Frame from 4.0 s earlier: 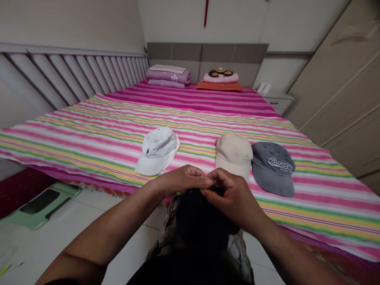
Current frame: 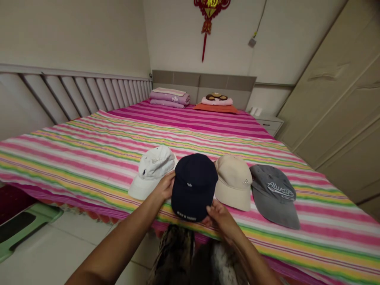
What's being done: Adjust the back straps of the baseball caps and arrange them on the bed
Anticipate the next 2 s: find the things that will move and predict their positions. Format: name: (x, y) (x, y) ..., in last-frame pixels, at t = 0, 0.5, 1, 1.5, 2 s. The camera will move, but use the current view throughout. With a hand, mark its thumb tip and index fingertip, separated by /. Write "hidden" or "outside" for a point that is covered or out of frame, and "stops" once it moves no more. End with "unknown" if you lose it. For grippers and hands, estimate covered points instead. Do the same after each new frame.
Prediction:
navy baseball cap: (194, 185) (199, 167) stops
pale blue cap with pony logo: (152, 171) (152, 171) (152, 171) (153, 171) (143, 167)
left hand: (181, 172)/(184, 170) (191, 169)/(191, 165) (179, 180)/(178, 173) (137, 188)/(135, 186) (131, 187)/(129, 180)
right hand: (204, 206)/(203, 204) (208, 184)/(210, 176) (214, 194)/(212, 190) (209, 209)/(208, 216) (215, 212)/(216, 220)

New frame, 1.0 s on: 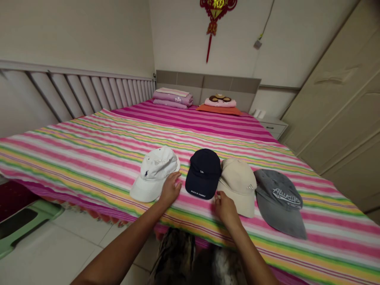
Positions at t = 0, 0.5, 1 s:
pale blue cap with pony logo: (154, 173) (155, 172) (146, 168)
left hand: (181, 182)/(181, 175) (138, 189)/(137, 187) (133, 188)/(131, 181)
right hand: (217, 198)/(214, 194) (212, 214)/(211, 220) (218, 217)/(219, 225)

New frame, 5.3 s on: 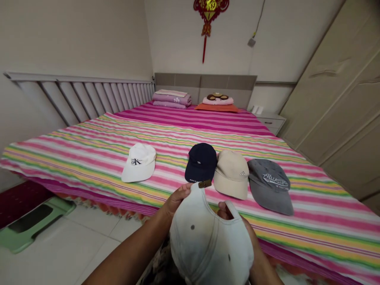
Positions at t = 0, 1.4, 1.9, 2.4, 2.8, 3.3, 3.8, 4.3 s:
pale blue cap with pony logo: (211, 241) (220, 257) (220, 259) (210, 257) (212, 263) (213, 269) (215, 273) (215, 277)
left hand: (191, 191)/(195, 192) (205, 208)/(204, 198) (201, 204)/(211, 196) (202, 206)/(213, 196) (208, 211)/(218, 196) (217, 221)/(229, 211) (219, 222)/(230, 209) (221, 226)/(234, 214)
right hand: (229, 201)/(220, 204) (255, 208)/(249, 209) (254, 213)/(243, 208) (230, 204)/(232, 213) (232, 209)/(238, 220) (225, 212)/(227, 223) (228, 216)/(234, 226) (226, 216)/(232, 226)

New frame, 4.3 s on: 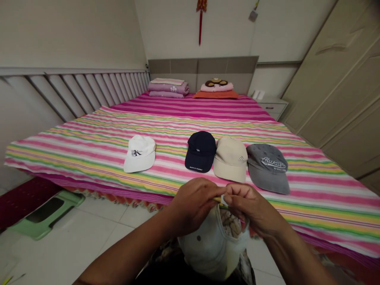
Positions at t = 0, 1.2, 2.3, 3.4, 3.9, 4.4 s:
pale blue cap with pony logo: (211, 245) (209, 240) (207, 237) (208, 236) (208, 237) (206, 239)
left hand: (217, 203)/(229, 192) (217, 202)/(216, 192) (215, 203)/(216, 191) (215, 203)/(216, 189) (203, 189)/(211, 198) (203, 202)/(203, 202)
right hand: (222, 195)/(227, 204) (221, 194)/(225, 203) (216, 194)/(219, 204) (217, 193)/(219, 203) (215, 198)/(219, 207) (215, 198)/(218, 207)

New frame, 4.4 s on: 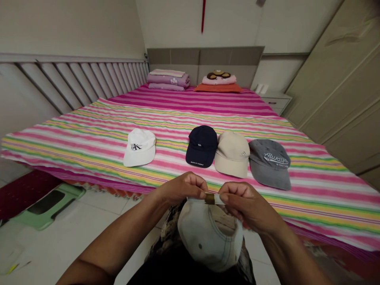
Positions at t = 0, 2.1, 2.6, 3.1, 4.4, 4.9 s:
pale blue cap with pony logo: (210, 235) hidden (196, 198) (172, 187) (175, 144) (175, 142)

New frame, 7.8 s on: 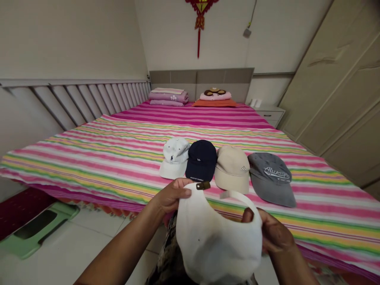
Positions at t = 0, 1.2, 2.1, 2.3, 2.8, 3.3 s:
white CK baseball cap: (217, 241) (213, 252) stops
left hand: (191, 194)/(196, 192) (215, 212)/(215, 200) (206, 201)/(209, 195) (207, 202)/(209, 195) (210, 205)/(214, 197) (210, 208)/(215, 199)
right hand: (271, 230)/(245, 227) (215, 205)/(217, 207) (222, 201)/(228, 217) (222, 200)/(227, 218) (221, 203)/(226, 217) (219, 203)/(220, 213)

